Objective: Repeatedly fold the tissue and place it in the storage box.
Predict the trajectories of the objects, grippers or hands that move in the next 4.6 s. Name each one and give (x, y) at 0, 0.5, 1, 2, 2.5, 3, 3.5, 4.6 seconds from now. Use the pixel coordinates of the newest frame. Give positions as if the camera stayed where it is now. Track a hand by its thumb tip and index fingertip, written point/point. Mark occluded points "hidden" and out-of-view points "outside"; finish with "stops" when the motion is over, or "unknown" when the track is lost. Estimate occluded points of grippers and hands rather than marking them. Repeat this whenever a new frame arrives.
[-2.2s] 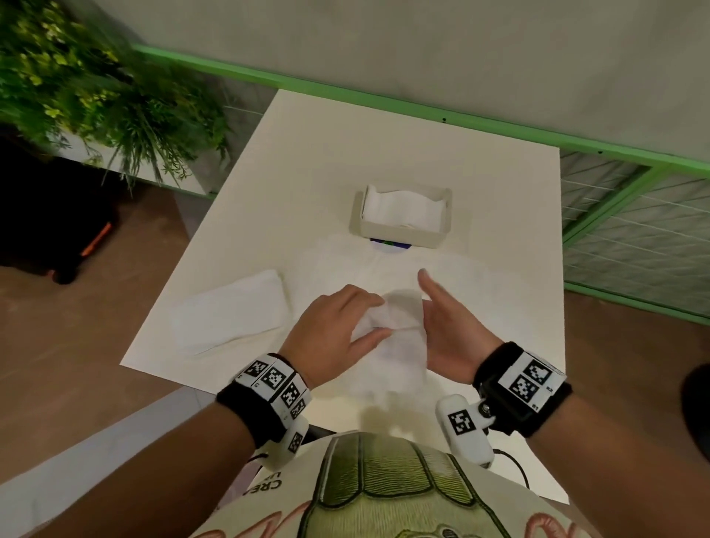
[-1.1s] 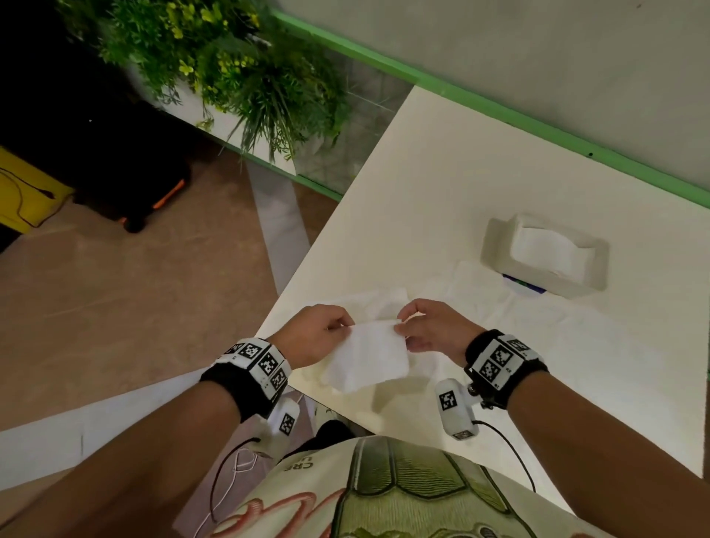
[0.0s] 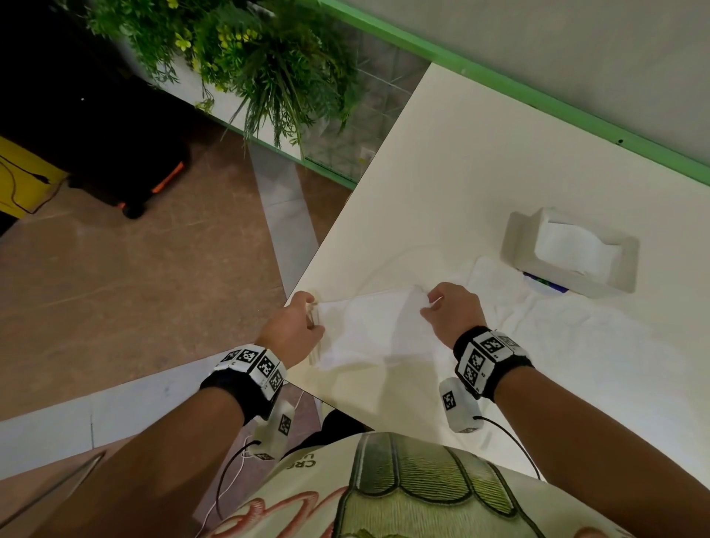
white tissue: hidden hidden hidden (660, 449) outside (639, 418) (504, 379) (440, 397)
left hand: (320, 326)/(313, 302) (330, 338)/(342, 318) (335, 357)/(336, 344) (542, 423)/(541, 408) (606, 411)/(599, 370) (538, 351)/(521, 349) (455, 324)/(452, 316) (423, 293)/(423, 309)
right hand: (425, 307)/(430, 302) (439, 297)/(444, 294) (566, 470)/(583, 449) (608, 457)/(623, 464) (662, 393)/(671, 387) (601, 367)/(567, 341) (482, 361)/(476, 338) (443, 360)/(473, 368)

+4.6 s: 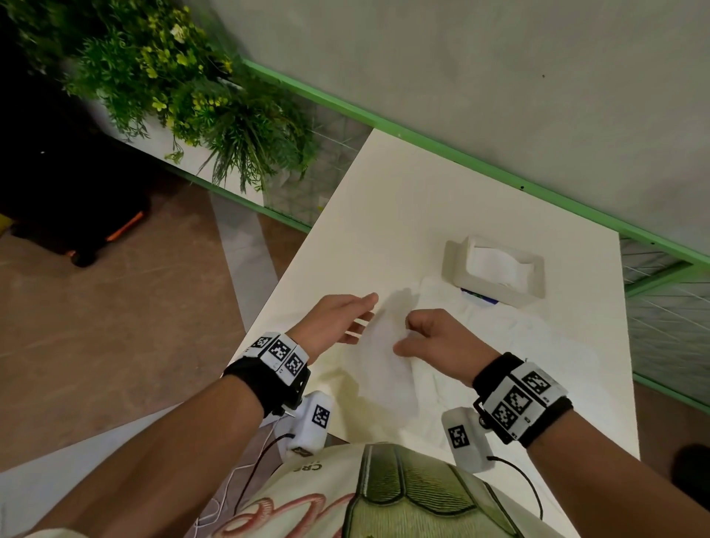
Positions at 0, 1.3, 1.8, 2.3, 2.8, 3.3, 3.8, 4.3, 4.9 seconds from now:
white tissue: (388, 353) (327, 271) (366, 332) (356, 327) (347, 337) (336, 331) (339, 329) (375, 333) (575, 394)
white tissue: hidden (453, 329) (502, 368) (433, 354) hidden hidden hidden hidden hidden
left hand: (376, 295)/(377, 312) (295, 240)/(301, 250) (378, 298)/(363, 287) (334, 267)/(334, 258) (306, 339)/(307, 332) (290, 317)/(284, 305) (292, 321)/(292, 323) (291, 334)/(274, 321) (378, 365)/(375, 343)
right hand: (395, 348)/(419, 350) (465, 315)/(481, 325) (519, 323)/(538, 349) (430, 293)/(457, 324) (369, 309)/(387, 313) (370, 321)/(383, 306) (380, 324)/(381, 305) (500, 391)/(505, 382) (531, 424)/(527, 427)

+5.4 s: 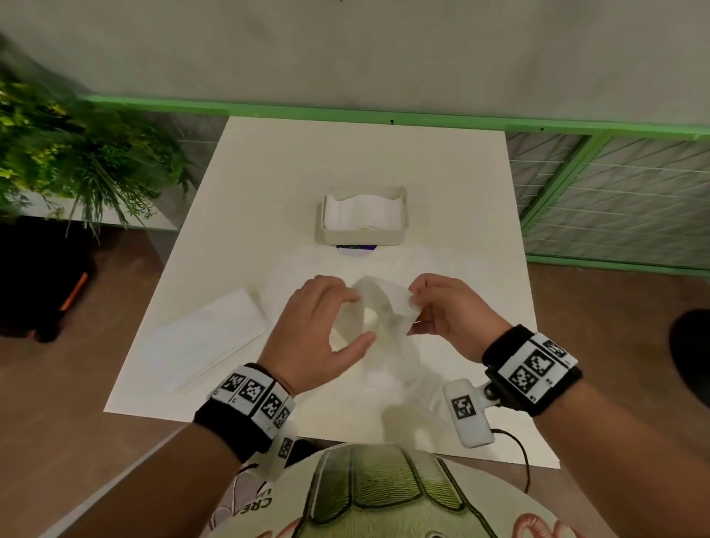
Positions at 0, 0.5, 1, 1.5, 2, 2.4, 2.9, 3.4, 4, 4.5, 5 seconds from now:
white tissue: (388, 322) (355, 327) (302, 326) (236, 341) (180, 349) (194, 343) (193, 335) stops
white tissue: hidden hidden hidden hidden hidden hidden hidden hidden (399, 332) (386, 313) (275, 286)
left hand: (370, 332)/(355, 300) (323, 296)/(349, 288) (262, 298)/(282, 290) (195, 318)/(191, 296) (143, 334)/(144, 313) (154, 352)/(151, 345) (152, 343)/(150, 328) (250, 349)/(259, 340) (380, 381)/(375, 346) (363, 306)/(340, 327) (225, 259)/(242, 281)
right hand: (412, 302)/(416, 303) (377, 335)/(387, 335) (348, 322)/(353, 317) (271, 328)/(281, 320) (218, 334)/(231, 321) (222, 307)/(232, 310) (257, 290)/(254, 280) (397, 374)/(413, 354) (414, 363)/(414, 361) (419, 302)/(415, 301) (363, 394)/(385, 384)

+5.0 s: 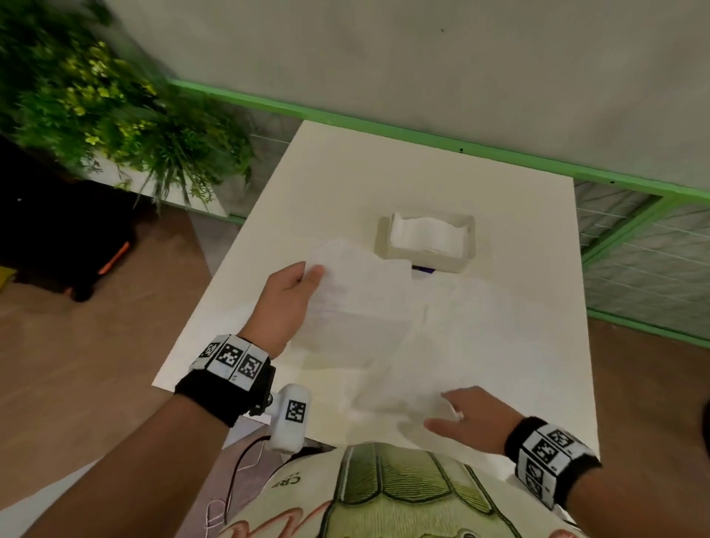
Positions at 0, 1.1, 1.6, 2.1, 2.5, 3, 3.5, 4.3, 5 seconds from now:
white tissue: (357, 297) (247, 317) (267, 330) (272, 333) (273, 336) (262, 324) stops
white tissue: hidden hidden hidden hidden hidden hidden (422, 418) (441, 429) (425, 378)
left hand: (320, 263)/(328, 286) (188, 315)/(186, 304) (205, 329)/(217, 320) (219, 331)/(216, 316) (219, 329)/(213, 317) (232, 339)/(231, 321) (371, 399)/(372, 396) (392, 401)/(386, 406) (398, 349)/(400, 332)
right hand: (422, 421)/(436, 414) (276, 291)/(272, 279) (288, 298)/(292, 300) (298, 304)/(295, 285) (317, 295)/(314, 280) (450, 430)/(461, 416) (456, 432)/(458, 430) (499, 428)/(500, 432) (475, 369)/(445, 341)

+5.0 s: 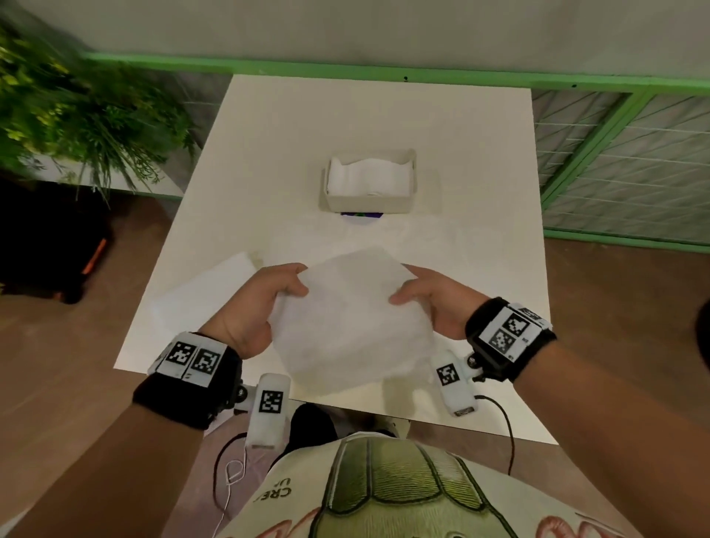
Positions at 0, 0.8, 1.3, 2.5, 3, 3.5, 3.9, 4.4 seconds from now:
white tissue: (349, 319) (245, 316) (147, 309) (172, 358) (173, 346) (204, 304) stops
left hand: (302, 294)/(318, 278) (215, 307)/(222, 297) (146, 287)/(137, 273) (158, 339)/(173, 343) (157, 344)/(158, 352) (154, 314)/(148, 311) (166, 329)/(162, 329) (194, 338)/(170, 272)
right hand: (393, 303)/(370, 281) (274, 294)/(263, 275) (173, 268)/(168, 265) (188, 337)/(184, 314) (186, 331)/(196, 324) (230, 277)/(241, 267) (240, 278)/(253, 250) (217, 322)/(202, 260)

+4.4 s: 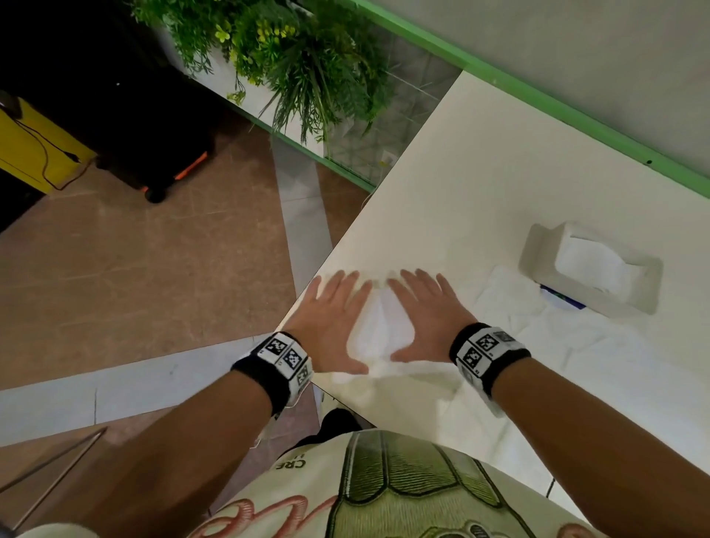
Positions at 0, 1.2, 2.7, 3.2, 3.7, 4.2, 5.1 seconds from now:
white tissue: hidden hidden (703, 486) (667, 463) (533, 465) (404, 346) (386, 326)
left hand: (370, 366)/(364, 279) (451, 414)/(450, 357) outside (632, 452)/(639, 468) (511, 447)/(510, 450) (356, 341)/(344, 353) (335, 304)/(312, 291)
right hand: (392, 355)/(394, 277) (568, 493)/(578, 459) outside outside (562, 456)/(569, 450) (445, 340)/(448, 323) (526, 379)/(540, 380)

